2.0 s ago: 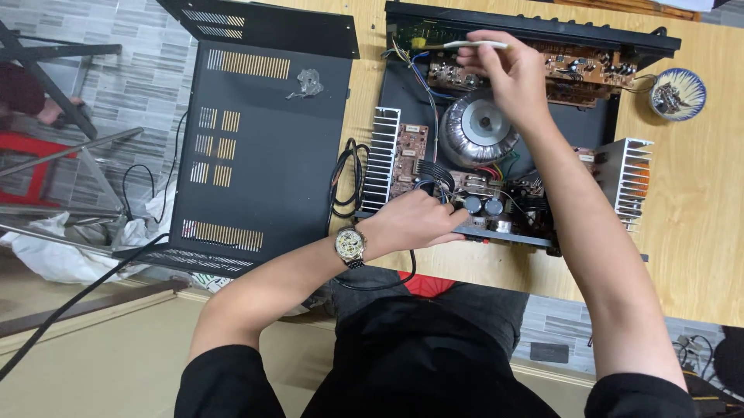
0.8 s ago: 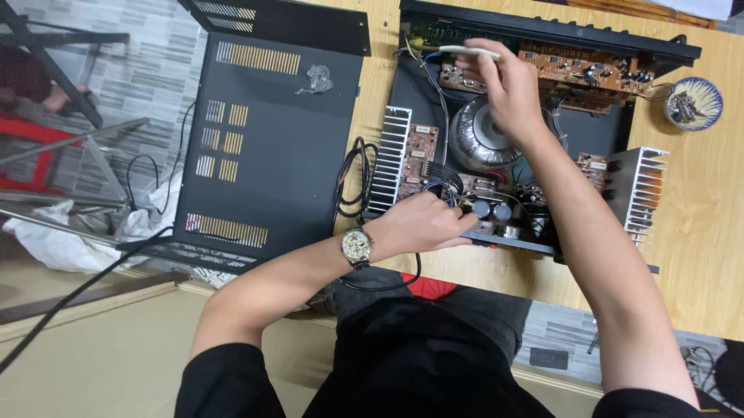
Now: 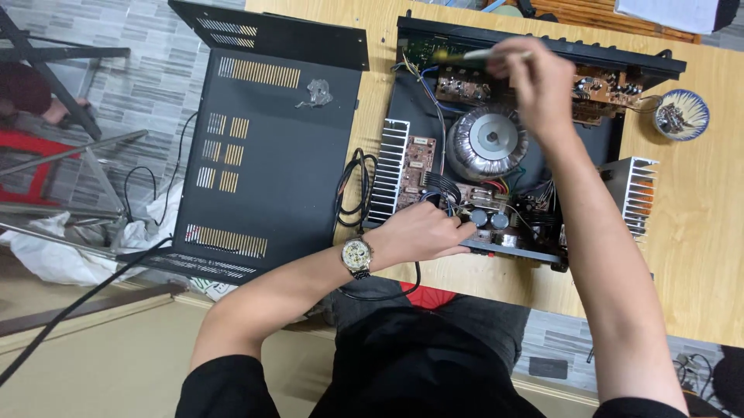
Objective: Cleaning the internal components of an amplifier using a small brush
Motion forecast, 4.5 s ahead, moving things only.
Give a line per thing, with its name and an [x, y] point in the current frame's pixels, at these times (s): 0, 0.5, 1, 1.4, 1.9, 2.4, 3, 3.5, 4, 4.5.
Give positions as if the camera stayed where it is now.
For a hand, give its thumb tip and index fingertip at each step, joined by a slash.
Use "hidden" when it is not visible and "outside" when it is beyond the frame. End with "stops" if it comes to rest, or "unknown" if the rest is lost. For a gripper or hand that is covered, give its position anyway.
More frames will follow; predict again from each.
small white-handled brush: [481, 55] [502, 48] [504, 57] [516, 52] [525, 55] [525, 57] [542, 50] [541, 51] [543, 52] [515, 49]
right hand: [511, 54]/[495, 49] [530, 42]/[516, 43] [529, 49]/[519, 50] [549, 38]/[539, 38] [553, 38]/[542, 44] [555, 38]/[546, 41] [570, 32]/[556, 40] [562, 33]/[549, 40] [569, 35]/[555, 43] [544, 36]/[530, 40]

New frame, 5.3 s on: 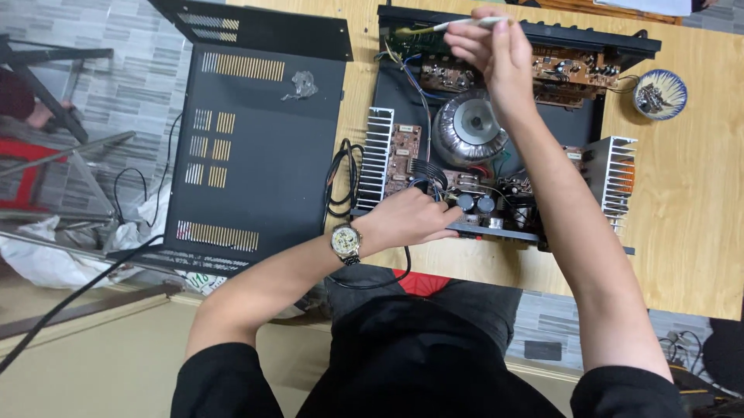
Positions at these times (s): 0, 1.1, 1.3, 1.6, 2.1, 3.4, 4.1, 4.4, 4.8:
small white-handled brush: [451, 24] [458, 40] [466, 35] [474, 38] [489, 40] [616, 17] [539, 100] [530, 100] [526, 113]
left hand: [455, 236]/[446, 213] [456, 236]/[445, 214] [456, 235]/[446, 213] [458, 235]/[448, 212] [458, 235]/[447, 214] [459, 235]/[442, 217] [482, 109]/[482, 80] [481, 86]/[489, 29] [485, 82]/[494, 26]
right hand: [499, 22]/[473, 17] [487, 40]/[472, 32] [503, 31]/[486, 25] [501, 32]/[487, 28] [524, 27]/[504, 28] [684, 20]/[650, 19] [566, 130]/[554, 100] [549, 140]/[538, 103] [543, 152]/[528, 110]

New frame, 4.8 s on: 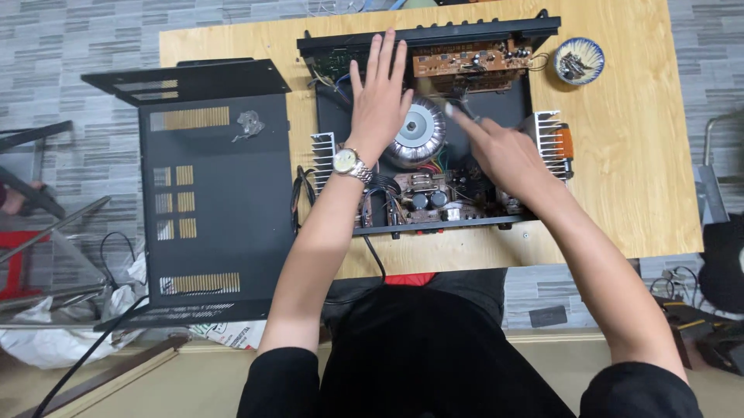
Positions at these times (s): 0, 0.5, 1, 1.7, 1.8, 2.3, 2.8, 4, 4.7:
small white-handled brush: [451, 110] [609, 177] [596, 177] [644, 164] [636, 156] [460, 145] [455, 145] [508, 153] [433, 123]
left hand: [411, 88]/[404, 39] [421, 90]/[410, 68] [449, 131]/[439, 98] [444, 122]/[437, 98] [442, 122]/[437, 98] [439, 122]/[433, 100] [438, 121]/[430, 98] [436, 120]/[426, 94] [371, 179]/[370, 170]
right hand: [476, 142]/[452, 107] [614, 198]/[614, 181] [604, 194]/[601, 189] [643, 187]/[627, 199] [642, 183]/[618, 197] [465, 158]/[481, 168] [464, 166]/[480, 173] [528, 177]/[532, 174] [454, 141]/[433, 124]

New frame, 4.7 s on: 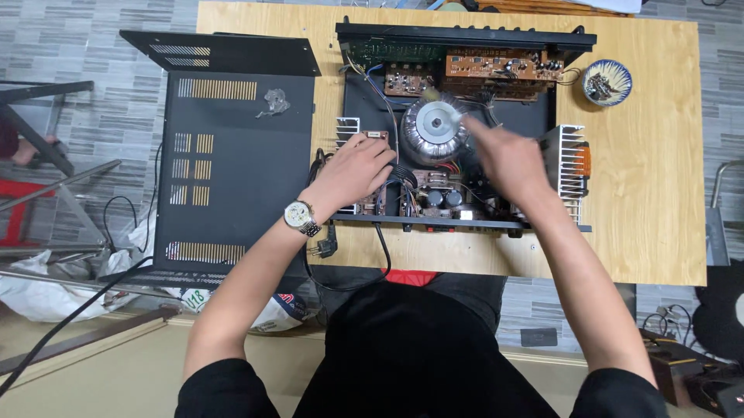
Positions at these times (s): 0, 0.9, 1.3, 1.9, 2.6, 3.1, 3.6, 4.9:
small white-handled brush: [463, 120] [468, 117] [460, 112] [476, 96] [463, 99] [476, 114] [469, 89] [495, 83]
right hand: [480, 140]/[463, 121] [492, 144]/[473, 119] [477, 140]/[458, 122] [485, 117]/[477, 104] [480, 84]/[464, 93] [493, 76]/[480, 105] [495, 75]/[480, 86] [523, 68]/[506, 77]

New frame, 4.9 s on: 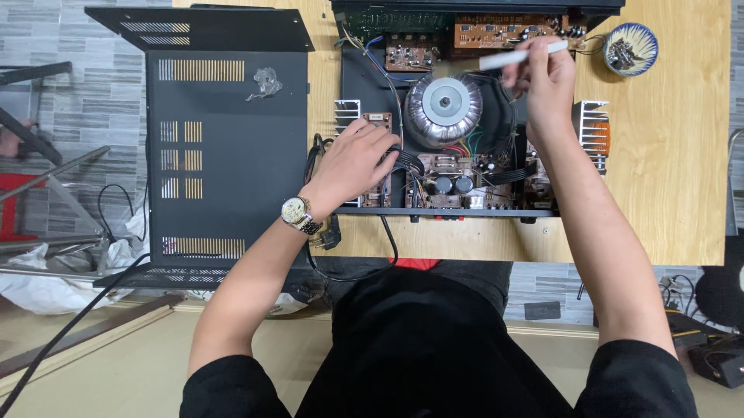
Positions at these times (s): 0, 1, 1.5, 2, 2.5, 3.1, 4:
small white-handled brush: [507, 58] [511, 63] [497, 109] [530, 86] [532, 60] [513, 85] hidden
right hand: [539, 40]/[520, 51] [551, 36]/[532, 53] [518, 79]/[508, 96] [563, 53]/[544, 63] [544, 69]/[537, 60] [518, 80]/[501, 82] [572, 330]/[550, 325]

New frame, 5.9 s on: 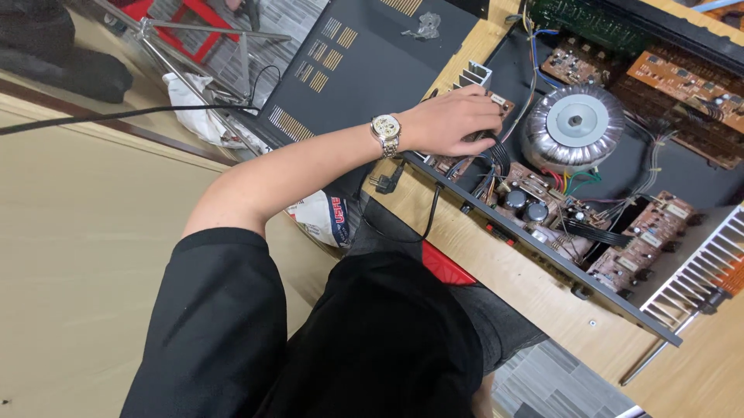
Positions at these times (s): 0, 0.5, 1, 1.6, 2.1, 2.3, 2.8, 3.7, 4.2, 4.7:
small white-handled brush: hidden hidden hidden outside outside [610, 158] [588, 119] [595, 157] [590, 172] [588, 172]
left hand: [495, 141]/[495, 133] [492, 139]/[494, 131] [494, 142]/[489, 133] [469, 134]/[487, 129] [473, 127]/[485, 129] [478, 128]/[485, 128] [487, 127]/[488, 127] stops

